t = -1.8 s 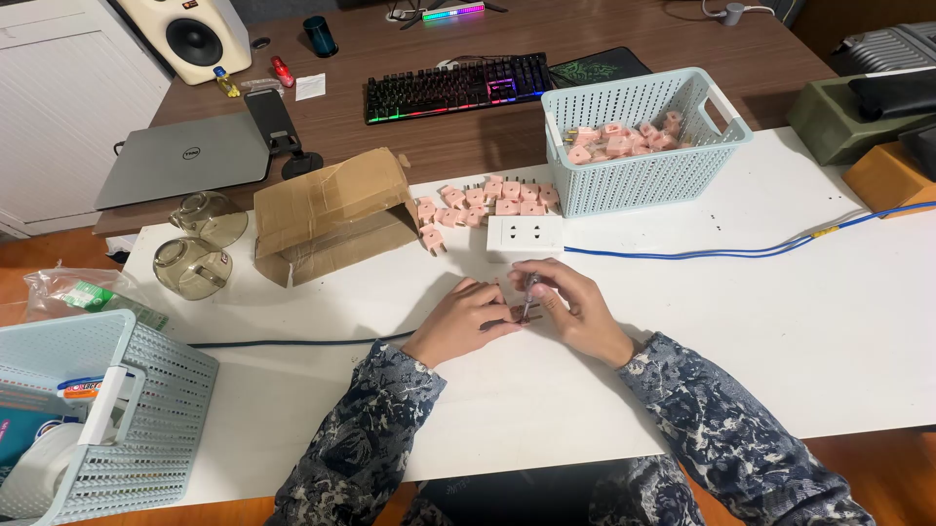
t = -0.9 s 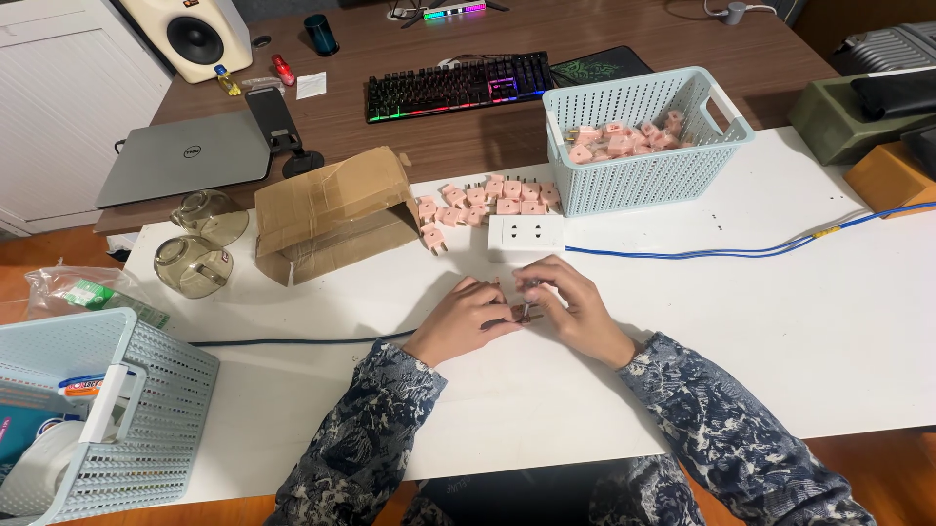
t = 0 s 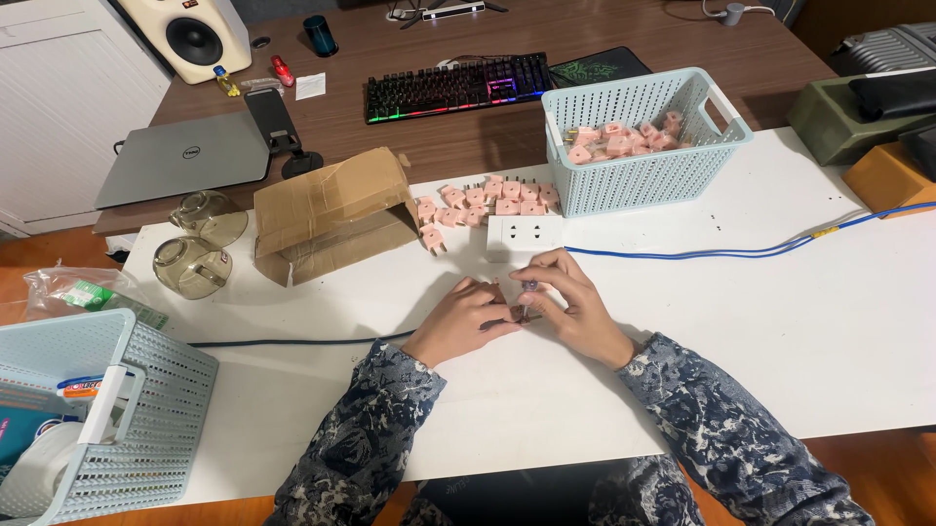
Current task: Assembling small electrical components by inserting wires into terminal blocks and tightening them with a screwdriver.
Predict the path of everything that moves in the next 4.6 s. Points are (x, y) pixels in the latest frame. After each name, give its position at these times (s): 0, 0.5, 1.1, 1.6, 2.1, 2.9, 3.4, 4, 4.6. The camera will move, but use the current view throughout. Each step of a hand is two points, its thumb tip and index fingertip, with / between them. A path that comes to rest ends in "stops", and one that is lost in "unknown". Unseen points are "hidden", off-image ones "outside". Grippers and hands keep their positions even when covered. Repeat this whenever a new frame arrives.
clear-handled screwdriver: (528, 294) (531, 291) (562, 269) (547, 307) stops
left hand: (521, 323)/(508, 320) (519, 324)/(508, 321) (521, 326)/(513, 318) (518, 330)/(514, 303) (511, 321)/(510, 304) (505, 314)/(508, 308) (500, 312)/(512, 312) (498, 310)/(513, 303) (475, 297)/(486, 270)
right hand: (529, 295)/(516, 272) (539, 287)/(519, 266) (536, 278)/(532, 244) (522, 320)/(537, 316) (525, 322)/(526, 312) (520, 324)/(524, 297) stops

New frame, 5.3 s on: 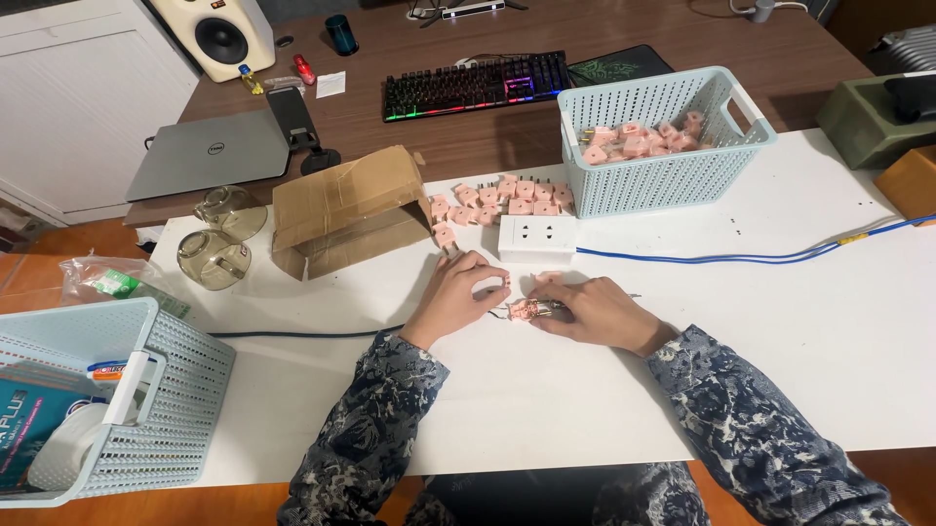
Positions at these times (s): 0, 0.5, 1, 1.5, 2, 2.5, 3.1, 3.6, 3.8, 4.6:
clear-handled screwdriver: (553, 308) (556, 304) (556, 303) (565, 287) (578, 245) (555, 270) (548, 277) (538, 286) stops
small pink cord clamp: (506, 282) (528, 302) (529, 306) (520, 307) (519, 309) (520, 307) (519, 308) hidden hidden hidden
left hand: (504, 293)/(505, 276) (528, 315)/(526, 296) (527, 316)/(526, 299) (529, 319)/(524, 302) (531, 319)/(528, 304) (533, 321)/(525, 305) (531, 320)/(523, 306) stops
right hand: (537, 323)/(537, 296) (542, 319)/(544, 298) (539, 318)/(544, 301) (543, 303)/(539, 282) (564, 255)/(569, 226) (561, 267)/(555, 235) (549, 277)/(538, 250) (538, 283)/(524, 257) (530, 290)/(525, 262) (537, 279)/(521, 259)

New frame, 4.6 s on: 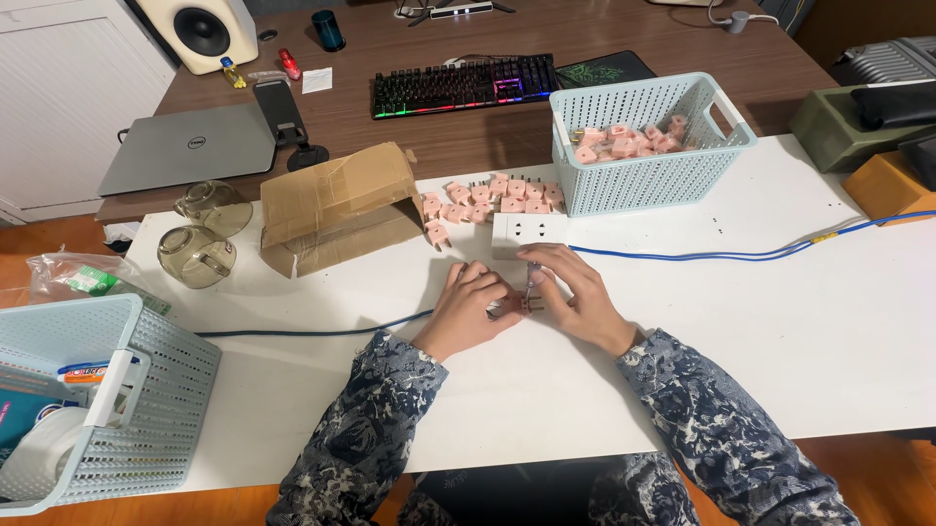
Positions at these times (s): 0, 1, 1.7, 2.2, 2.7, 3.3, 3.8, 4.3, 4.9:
clear-handled screwdriver: (529, 281) (530, 280) (570, 237) (558, 273) (563, 279) (549, 295) (546, 301) (544, 301) (551, 297)
pink plug cover: (541, 277) (541, 277) (541, 277) (537, 280) (536, 280) (523, 298) (522, 302) (522, 304) (525, 289)
left hand: (523, 315)/(509, 305) (524, 314)/(509, 306) (528, 318)/(524, 288) (479, 281)/(484, 269) (508, 321)/(510, 296) (509, 317)/(503, 298) (509, 319)/(504, 296) (508, 319)/(503, 298) (522, 294)/(519, 262)
right hand: (532, 273)/(516, 254) (525, 278)/(520, 258) (574, 246)/(566, 213) (548, 278)/(539, 263) (544, 290)/(545, 269) (527, 313)/(530, 291) (529, 317)/(530, 294) (529, 318)/(529, 293) (527, 306)/(528, 279)

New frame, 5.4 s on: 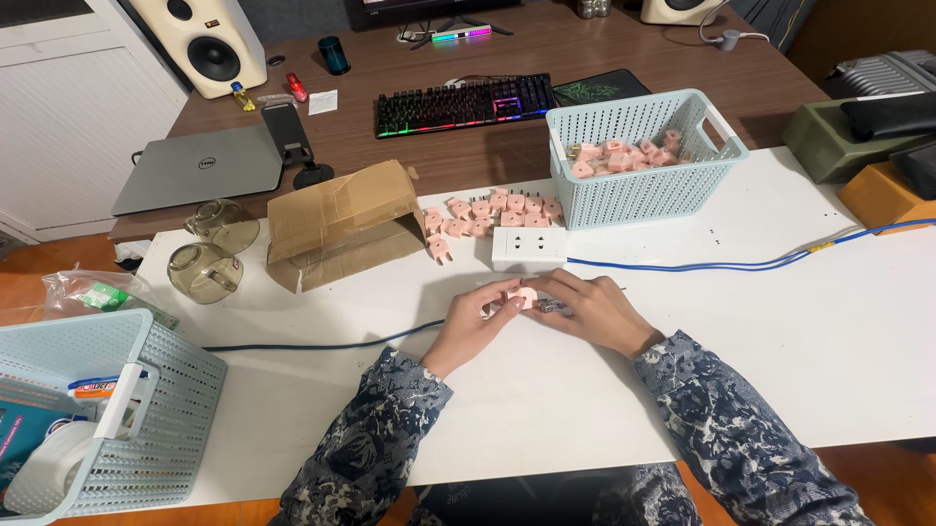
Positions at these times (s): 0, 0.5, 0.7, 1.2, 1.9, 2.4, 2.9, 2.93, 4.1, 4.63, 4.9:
clear-handled screwdriver: (550, 305) (548, 305) (548, 305) (550, 300) (552, 301) (552, 295) (553, 291) (553, 289) (509, 309) (516, 295) (528, 284)
pink plug body with metal prongs: (522, 298) (522, 297) (522, 296) (523, 293) (522, 292) (522, 288) (520, 291) (518, 289) (474, 259) (486, 265) (497, 280)
pink plug cover: (524, 297) (524, 295) (524, 294) (524, 291) (523, 291) (522, 285) (519, 290) (518, 286) (473, 258) (486, 265) (497, 280)
left hand: (524, 301)/(523, 280) (523, 300)/(521, 282) (522, 301)/(521, 281) (524, 306)/(519, 280) (527, 307)/(521, 279) (518, 300)/(517, 284) (516, 299)/(519, 276) (512, 296)/(514, 273) (467, 266)/(463, 239) (480, 274)/(478, 249) (500, 288)/(499, 260)
right hand: (528, 313)/(528, 285) (530, 310)/(527, 283) (530, 309)/(527, 282) (533, 309)/(532, 281) (534, 306)/(529, 279) (531, 305)/(529, 271) (529, 302)/(530, 285) (530, 298)/(532, 278) (495, 312)/(496, 304) (508, 303)/(506, 293) (516, 287)/(515, 277)

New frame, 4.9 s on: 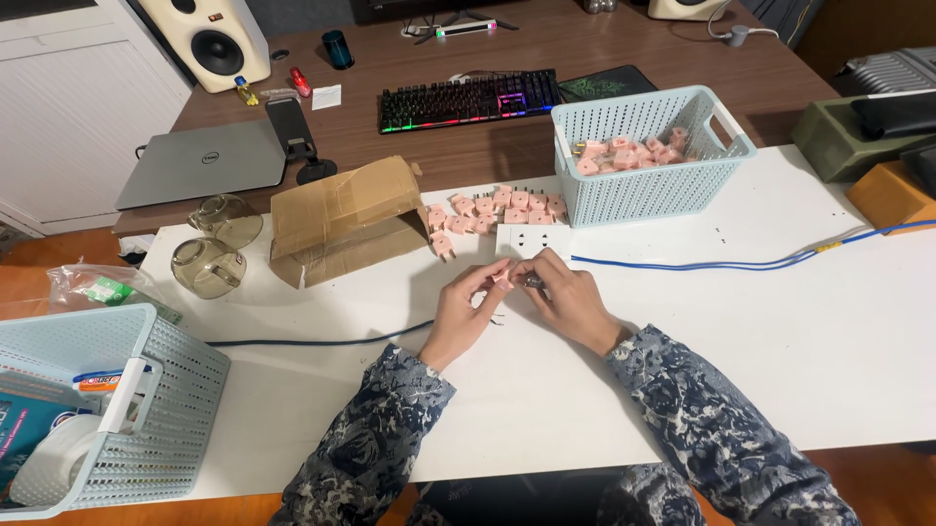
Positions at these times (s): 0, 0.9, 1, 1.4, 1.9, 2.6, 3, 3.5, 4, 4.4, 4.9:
clear-handled screwdriver: (534, 281) (540, 278) (544, 277) (549, 274) (527, 292) (515, 285) (531, 278) (533, 277) (536, 279) (537, 278) (547, 262)
pink plug body with metal prongs: (503, 276) (505, 277) (507, 276) (512, 274) (463, 240) (474, 248) (505, 266) (501, 269) (500, 265) (501, 266) (508, 269)
pink plug cover: (503, 276) (505, 277) (507, 276) (512, 274) (463, 240) (474, 248) (505, 266) (501, 269) (500, 265) (501, 266) (508, 269)
left hand: (506, 284)/(505, 257) (504, 281)/(500, 251) (505, 283)/(502, 255) (522, 294)/(516, 265) (465, 252)/(457, 236) (473, 257)/(474, 245) (506, 275)/(512, 264) (495, 265)/(505, 270) stops
right hand: (522, 284)/(521, 274) (514, 279)/(510, 255) (516, 276)/(509, 255) (519, 273)/(517, 242) (510, 297)/(502, 282) (510, 291)/(500, 277) (517, 274)/(511, 269) (515, 273)/(509, 267) (516, 276)/(512, 266) (519, 274)/(513, 266) (513, 268)/(525, 246)

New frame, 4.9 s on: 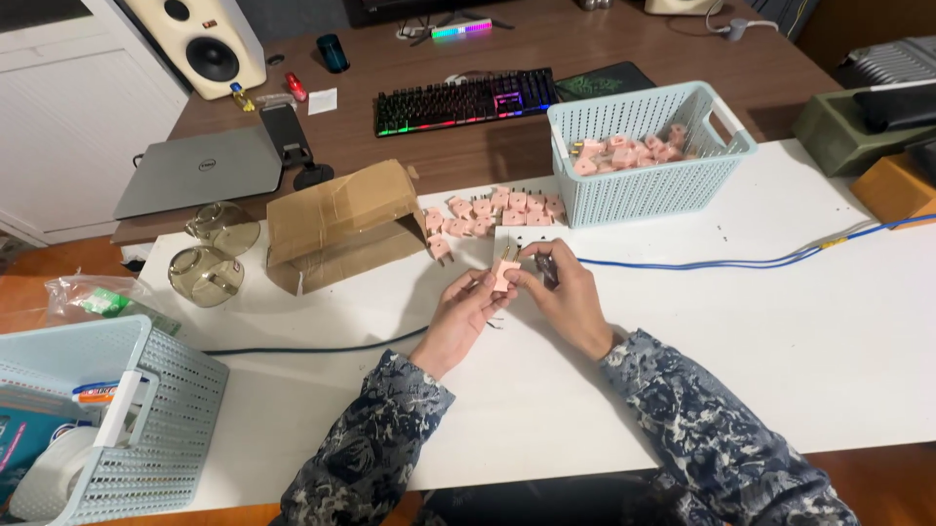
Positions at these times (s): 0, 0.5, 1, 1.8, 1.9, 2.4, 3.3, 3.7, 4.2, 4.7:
clear-handled screwdriver: (546, 266) (564, 251) (551, 265) (539, 279) (539, 279) (533, 265) (534, 271) stops
pink plug body with metal prongs: (506, 275) (472, 254) (474, 255) (481, 259) (482, 259) (482, 259) (491, 263) stops
pink plug cover: (506, 275) (472, 254) (474, 255) (481, 259) (482, 259) (482, 259) (491, 263) stops
left hand: (494, 274)/(499, 277) (457, 257)/(461, 258) (461, 256)/(464, 256) (468, 260)/(473, 260) (468, 263)/(475, 261) (476, 270)/(476, 262) (486, 277)/(484, 263) stops
right hand: (511, 273)/(523, 251) (555, 254)/(550, 239) (541, 275)/(545, 255) (533, 280)/(536, 271) (532, 282)/(537, 272) (537, 273)/(535, 259) (535, 277)/(537, 266) (536, 284)/(542, 270) stops

